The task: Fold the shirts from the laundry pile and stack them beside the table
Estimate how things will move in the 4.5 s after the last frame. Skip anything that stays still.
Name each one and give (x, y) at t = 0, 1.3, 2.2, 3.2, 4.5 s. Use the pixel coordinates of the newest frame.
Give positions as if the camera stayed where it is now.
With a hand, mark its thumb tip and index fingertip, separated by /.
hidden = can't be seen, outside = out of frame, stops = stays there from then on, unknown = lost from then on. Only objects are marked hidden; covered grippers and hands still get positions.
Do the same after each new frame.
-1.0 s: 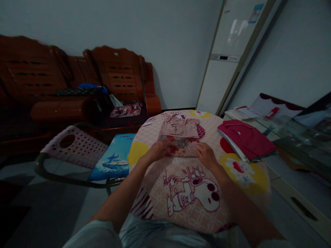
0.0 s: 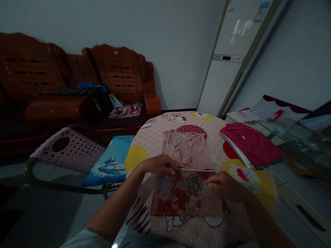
pink floral shirt: (186, 172) (179, 170) (181, 171) (183, 171) (186, 173)
left hand: (172, 173)/(176, 173) (162, 134)/(165, 133) (166, 131)/(166, 131) (178, 136)/(180, 134) (184, 141)/(190, 138)

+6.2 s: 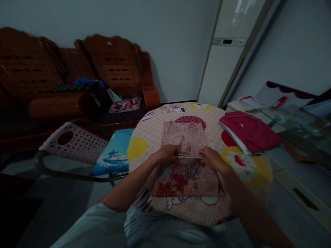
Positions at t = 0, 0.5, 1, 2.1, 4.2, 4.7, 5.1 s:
pink floral shirt: (185, 160) (185, 160) (185, 158) (185, 149) (185, 149) (186, 144) (186, 152)
left hand: (175, 161)/(177, 156) (177, 161)/(177, 159) (175, 155)/(176, 155) (176, 128)/(177, 128) (168, 127)/(166, 126) (165, 132)/(164, 129) (164, 152)/(164, 150)
right hand: (204, 161)/(199, 156) (201, 163)/(200, 161) (201, 158)/(202, 160) (192, 129)/(188, 130) (197, 128)/(199, 127) (208, 134)/(208, 132) (209, 152)/(207, 150)

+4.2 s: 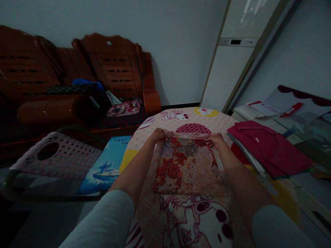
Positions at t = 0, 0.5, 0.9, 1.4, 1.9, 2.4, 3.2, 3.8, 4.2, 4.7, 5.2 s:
pink floral shirt: (189, 164) (190, 163) (190, 173) (191, 174) (190, 174) (188, 174) (188, 174) (188, 174) (188, 174) (186, 173) (188, 175)
left hand: (170, 137)/(167, 136) (165, 147)/(164, 143) (164, 173)/(163, 170) (159, 182)/(163, 182) (166, 180)/(168, 177) (164, 166)/(168, 163) (178, 166)/(181, 155) (178, 166)/(180, 155) (176, 162)/(176, 154) (163, 156)/(163, 154) (168, 154)/(167, 153)
right hand: (202, 139)/(205, 137) (217, 151)/(217, 148) (218, 175)/(216, 170) (225, 175)/(220, 175) (211, 179)/(211, 180) (220, 173)/(212, 171) (199, 166)/(196, 157) (199, 167)/(196, 157) (199, 166)/(196, 157) (201, 166)/(198, 156) (212, 163)/(210, 160)

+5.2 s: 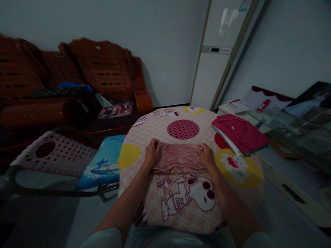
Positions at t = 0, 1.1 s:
pink floral shirt: (179, 158) (196, 148)
left hand: (161, 144)/(160, 144) (193, 152)/(195, 153)
right hand: (199, 149)/(197, 147) (246, 132)/(245, 134)

